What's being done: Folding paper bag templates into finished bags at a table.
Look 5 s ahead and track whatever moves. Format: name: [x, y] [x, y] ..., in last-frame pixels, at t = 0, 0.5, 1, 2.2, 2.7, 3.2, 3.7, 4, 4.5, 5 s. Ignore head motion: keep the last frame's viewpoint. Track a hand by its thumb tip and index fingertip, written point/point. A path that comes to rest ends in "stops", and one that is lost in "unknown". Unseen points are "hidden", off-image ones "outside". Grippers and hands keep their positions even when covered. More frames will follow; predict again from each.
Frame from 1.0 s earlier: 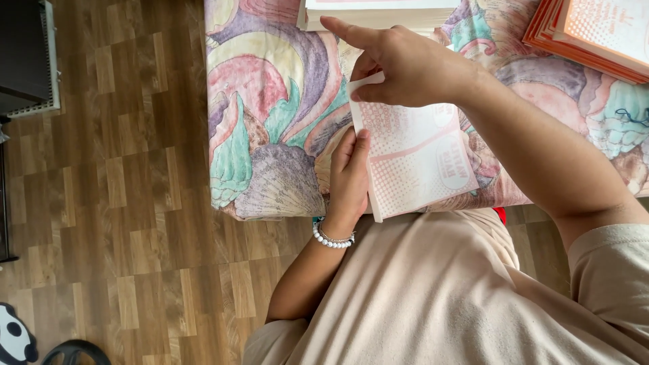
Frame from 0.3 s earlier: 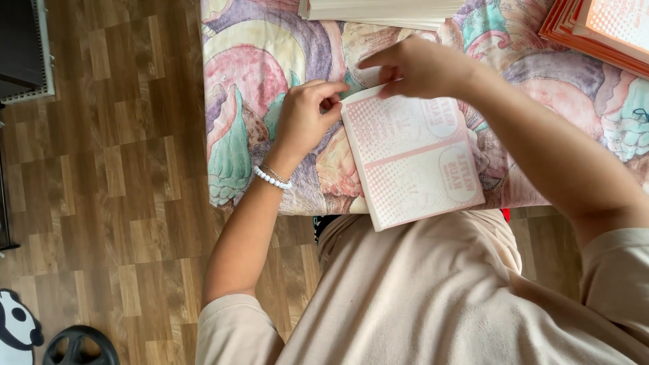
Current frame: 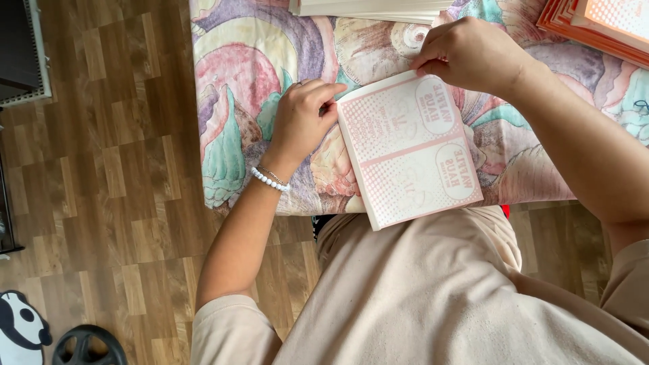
white paper bag template with pink print: [409, 150] [411, 154] [412, 155] [421, 145] [417, 143] stops
left hand: [329, 101]/[346, 87] [337, 109]/[339, 107] [326, 100]/[330, 124] [346, 107]/[358, 103] [337, 101]/[347, 111] [340, 105]/[345, 110] [345, 128]/[346, 118] [346, 135]/[351, 111] [351, 135]/[355, 119] [346, 136]/[352, 108]
right hand: [422, 66]/[413, 68] [439, 80]/[428, 87] [431, 90]/[394, 86] [405, 85]/[418, 82] [414, 83]/[394, 81] [416, 86]/[381, 82] [414, 87]/[383, 82] [396, 93]/[374, 86] [378, 99]/[372, 93] [385, 97]/[391, 102]

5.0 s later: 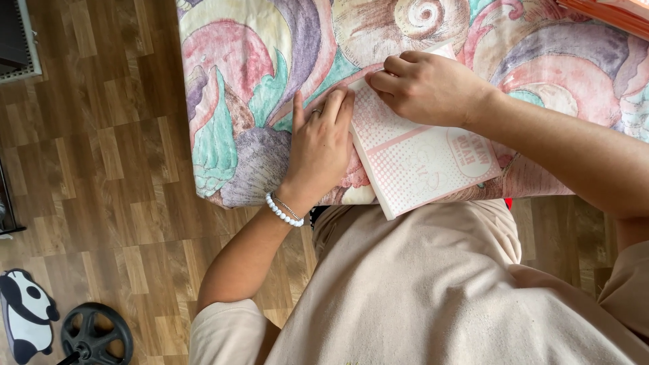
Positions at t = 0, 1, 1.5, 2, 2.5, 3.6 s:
white paper bag template with pink print: [419, 131] [422, 130] [423, 130] [423, 129] [421, 129] [433, 132]
left hand: [345, 124]/[352, 94] [362, 112]/[369, 78] [372, 100]/[384, 66] [388, 97]/[396, 62] [383, 90]/[394, 66] [379, 84]/[386, 52]
right hand: [388, 82]/[394, 87] [422, 58]/[436, 73] [420, 61]/[416, 57] [446, 46]/[451, 60] [430, 60]/[408, 53] [517, 32]/[496, 7]

